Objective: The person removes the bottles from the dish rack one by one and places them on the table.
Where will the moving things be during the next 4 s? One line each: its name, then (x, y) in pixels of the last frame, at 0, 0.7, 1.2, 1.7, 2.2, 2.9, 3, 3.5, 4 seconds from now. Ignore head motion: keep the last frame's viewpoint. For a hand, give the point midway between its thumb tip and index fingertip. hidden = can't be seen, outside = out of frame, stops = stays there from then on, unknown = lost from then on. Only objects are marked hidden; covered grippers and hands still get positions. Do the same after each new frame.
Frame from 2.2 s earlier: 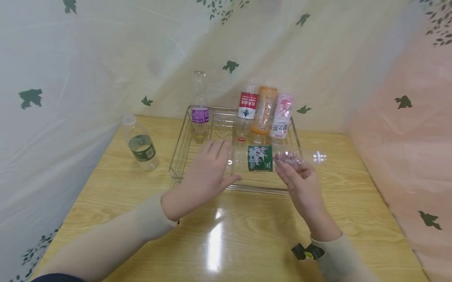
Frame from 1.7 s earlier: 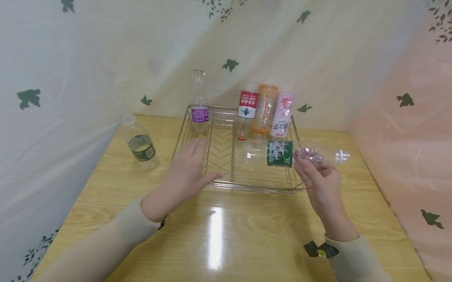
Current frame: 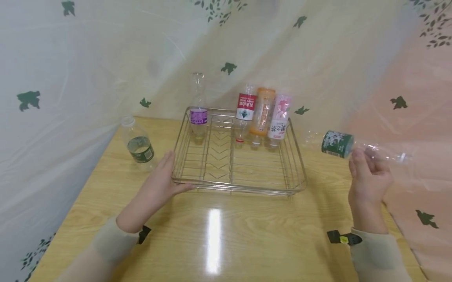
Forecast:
clear bottle with green label: (352, 146) (344, 149) (337, 151) (330, 155) (327, 156) (327, 157) (327, 157) (320, 156) (320, 156)
right hand: (360, 148) (351, 149) (348, 149) (338, 151) (332, 155) (335, 151) (340, 149) (351, 141) (349, 134)

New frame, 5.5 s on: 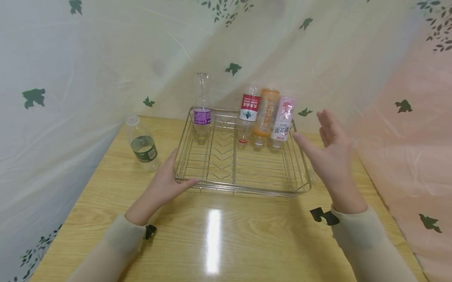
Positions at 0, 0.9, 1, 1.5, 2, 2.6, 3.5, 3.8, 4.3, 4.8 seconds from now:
right hand: (311, 121) (301, 116) (300, 115) (299, 111) (295, 114) (292, 116) (282, 124) (280, 124) stops

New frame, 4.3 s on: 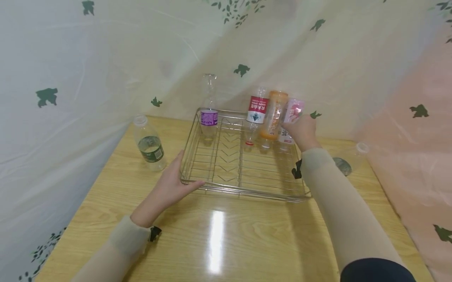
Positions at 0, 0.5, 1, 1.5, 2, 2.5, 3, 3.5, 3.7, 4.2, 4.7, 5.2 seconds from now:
pink peach tea bottle: (290, 125) (291, 125) (293, 123) (296, 118) (297, 115) (295, 113) (295, 112) (295, 114) (295, 114) (294, 116) (293, 123) (286, 132)
right hand: (286, 126) (286, 127) (288, 125) (292, 121) (293, 118) (292, 117) (292, 117) (292, 120) (292, 121) (290, 128) (290, 135) (287, 139)

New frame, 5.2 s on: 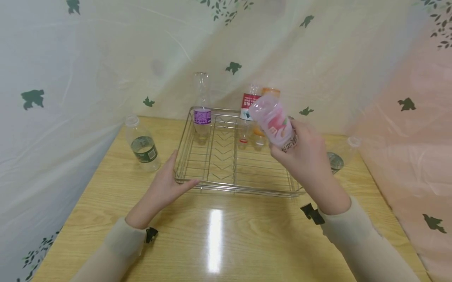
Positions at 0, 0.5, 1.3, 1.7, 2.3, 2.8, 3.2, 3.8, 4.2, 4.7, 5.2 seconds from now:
pink peach tea bottle: (278, 128) (273, 137) (265, 150) (262, 154) (259, 159) (256, 163) (251, 167) (245, 172) (239, 176) (234, 179) (234, 180)
left hand: (189, 164) (188, 163) (189, 163) (187, 165) (193, 163) (202, 164) (212, 164) (222, 169) (225, 172) (228, 181) (227, 170)
right hand: (279, 135) (278, 143) (269, 154) (267, 158) (265, 163) (262, 167) (258, 170) (253, 175) (247, 179) (242, 182) (241, 182)

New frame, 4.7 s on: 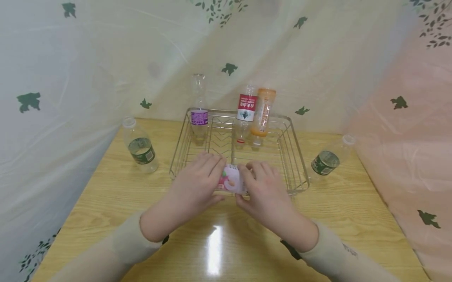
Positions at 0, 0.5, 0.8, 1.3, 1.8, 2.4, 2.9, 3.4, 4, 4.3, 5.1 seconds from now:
pink peach tea bottle: (232, 179) (231, 180) (231, 180) (230, 176) (222, 170) (208, 162) (198, 159) (180, 158) (165, 160) (156, 161) (146, 163)
left hand: (225, 180) (224, 170) (223, 171) (217, 169) (207, 168) (193, 167) (182, 169) (168, 171) (156, 174) (152, 175) (146, 178)
right hand: (239, 181) (238, 181) (237, 181) (237, 175) (262, 159) (284, 157) (292, 160) (296, 166) (299, 171) stops

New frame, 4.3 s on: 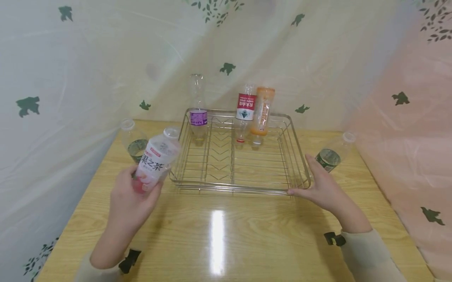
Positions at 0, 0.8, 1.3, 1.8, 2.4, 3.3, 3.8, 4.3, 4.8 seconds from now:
pink peach tea bottle: (155, 162) (145, 165) (143, 168) (144, 169) (147, 171) stops
left hand: (152, 176) (146, 179) (146, 180) (147, 179) (150, 180) (152, 181) (152, 179) (144, 172) (136, 165)

